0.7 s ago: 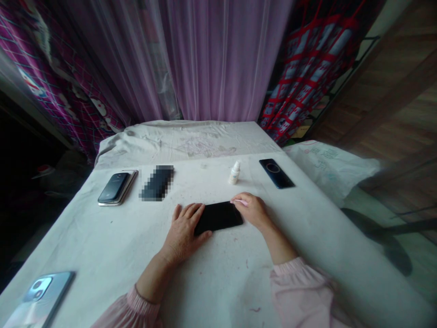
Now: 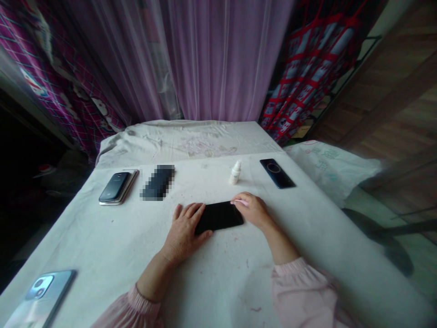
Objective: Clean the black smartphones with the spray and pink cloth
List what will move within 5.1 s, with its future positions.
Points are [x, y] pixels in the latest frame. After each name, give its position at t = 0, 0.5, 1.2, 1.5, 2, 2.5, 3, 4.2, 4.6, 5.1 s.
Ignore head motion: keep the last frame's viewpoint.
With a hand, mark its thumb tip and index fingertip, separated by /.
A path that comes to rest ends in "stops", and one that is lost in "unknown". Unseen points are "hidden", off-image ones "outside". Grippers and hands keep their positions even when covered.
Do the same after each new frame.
small rolled pink cloth: [240, 202] [245, 211] [241, 203] [245, 212] [239, 203] [243, 209] [239, 203] [239, 202] [243, 209] [241, 205]
right hand: [236, 203]/[232, 204] [241, 215]/[236, 218] [238, 203]/[232, 204] [241, 215]/[237, 220] [237, 203]/[232, 204] [239, 211]/[234, 214] [237, 203]/[232, 206] [235, 203]/[232, 205] [237, 212]/[235, 214] [235, 205]/[233, 208]

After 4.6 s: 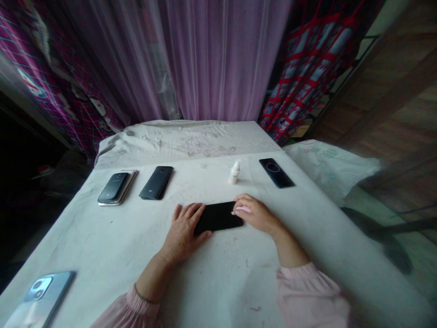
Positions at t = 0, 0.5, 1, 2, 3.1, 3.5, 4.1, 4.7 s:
small rolled pink cloth: [242, 209] [241, 204] [240, 203] [240, 201] [236, 200] [241, 200] [246, 197] [243, 205]
right hand: [237, 211]/[234, 213] [235, 204]/[233, 207] [234, 203]/[232, 205] [236, 202]/[233, 204] [232, 200]/[229, 203] [236, 200]/[232, 202] [239, 196]/[235, 196] [238, 207]/[234, 208]

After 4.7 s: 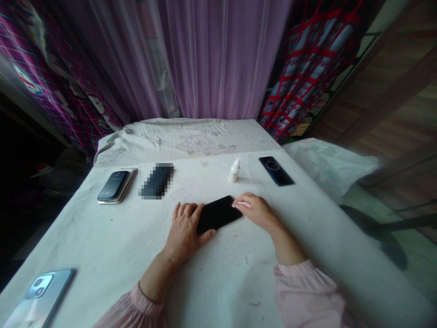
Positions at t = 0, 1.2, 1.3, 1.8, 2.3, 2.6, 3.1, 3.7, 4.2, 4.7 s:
small rolled pink cloth: [243, 203] [240, 204] [238, 208] [236, 199] [235, 206] [233, 201] [235, 200] [233, 209] [234, 197] [234, 198]
left hand: [214, 229]/[206, 205] [224, 250]/[208, 209] [225, 251]/[208, 207] [223, 247]/[209, 207] [221, 242]/[208, 206] [225, 244]/[208, 206] [223, 250]/[208, 210] [223, 248]/[209, 208] stops
right hand: [237, 205]/[233, 206] [234, 202]/[228, 201] [232, 204]/[226, 204] [232, 197]/[226, 197] [229, 207]/[225, 206] [229, 201]/[224, 201] [233, 197]/[225, 197] [231, 205]/[223, 207] [231, 195]/[229, 194] [233, 195]/[228, 196]

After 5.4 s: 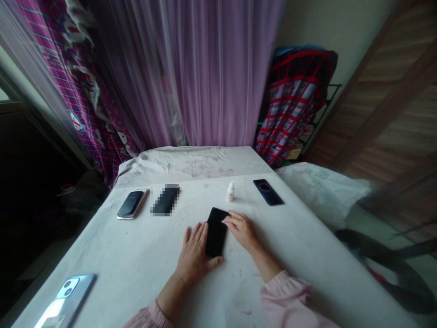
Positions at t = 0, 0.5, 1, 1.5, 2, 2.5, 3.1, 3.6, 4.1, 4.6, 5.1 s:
small rolled pink cloth: [230, 224] [231, 216] [231, 227] [231, 217] [231, 216] [229, 229] [231, 220] [231, 219] [231, 223] [230, 234] [230, 232]
right hand: [227, 221]/[222, 221] [228, 213]/[224, 214] [228, 223]/[224, 225] [229, 215]/[225, 216] [230, 214]/[226, 215] [228, 226]/[224, 228] [229, 217]/[225, 218] [230, 216]/[225, 217] [229, 220]/[225, 221] [228, 232]/[225, 234] [229, 229]/[225, 231]

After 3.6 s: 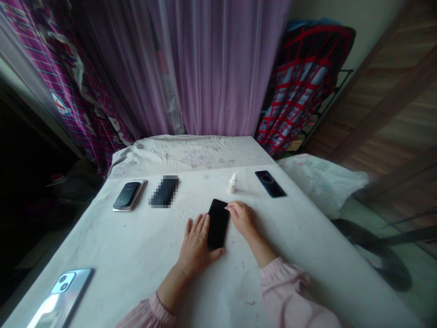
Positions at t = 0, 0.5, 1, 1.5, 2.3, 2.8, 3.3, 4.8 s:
small rolled pink cloth: [232, 210] [233, 215] [231, 226] [232, 224] [231, 221] [230, 215] [234, 229] [233, 215]
right hand: [231, 208]/[226, 209] [231, 211]/[226, 213] [229, 223]/[226, 226] [230, 221]/[226, 223] [229, 218]/[225, 221] [229, 211]/[225, 213] [230, 227]/[227, 229] [228, 212]/[227, 214]

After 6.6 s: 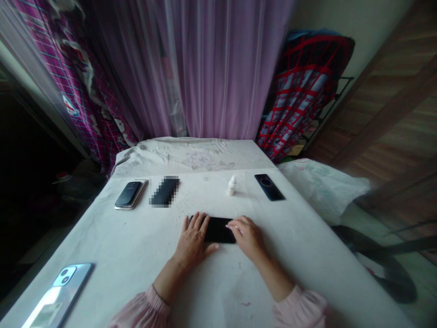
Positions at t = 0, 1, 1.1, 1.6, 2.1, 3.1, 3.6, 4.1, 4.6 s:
small rolled pink cloth: [235, 229] [230, 232] [229, 224] [232, 242] [230, 224] [231, 234] [229, 210] [230, 234] [224, 238]
right hand: [232, 225]/[227, 227] [228, 229]/[222, 231] [228, 221]/[222, 222] [230, 238]/[224, 241] [228, 220]/[223, 222] [229, 230]/[224, 233] [229, 208]/[224, 209] [229, 229]/[224, 230] [224, 234]/[218, 235]

